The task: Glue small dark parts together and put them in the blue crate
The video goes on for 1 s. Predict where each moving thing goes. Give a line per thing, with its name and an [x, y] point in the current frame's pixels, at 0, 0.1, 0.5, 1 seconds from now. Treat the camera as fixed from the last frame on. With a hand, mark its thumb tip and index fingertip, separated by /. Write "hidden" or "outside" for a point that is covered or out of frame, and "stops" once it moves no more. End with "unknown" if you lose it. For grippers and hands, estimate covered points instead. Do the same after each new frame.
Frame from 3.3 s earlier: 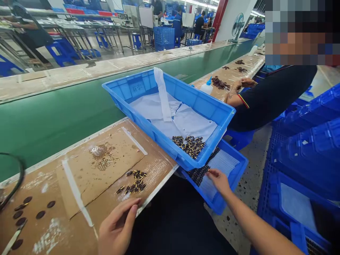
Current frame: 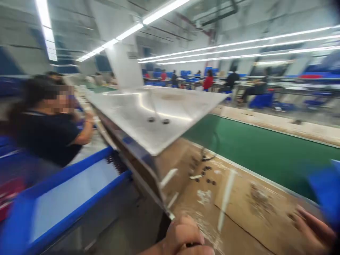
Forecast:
left hand: outside/[206, 250] [223, 242]/[235, 237] [241, 196]/[243, 191] [238, 198]/[241, 195]

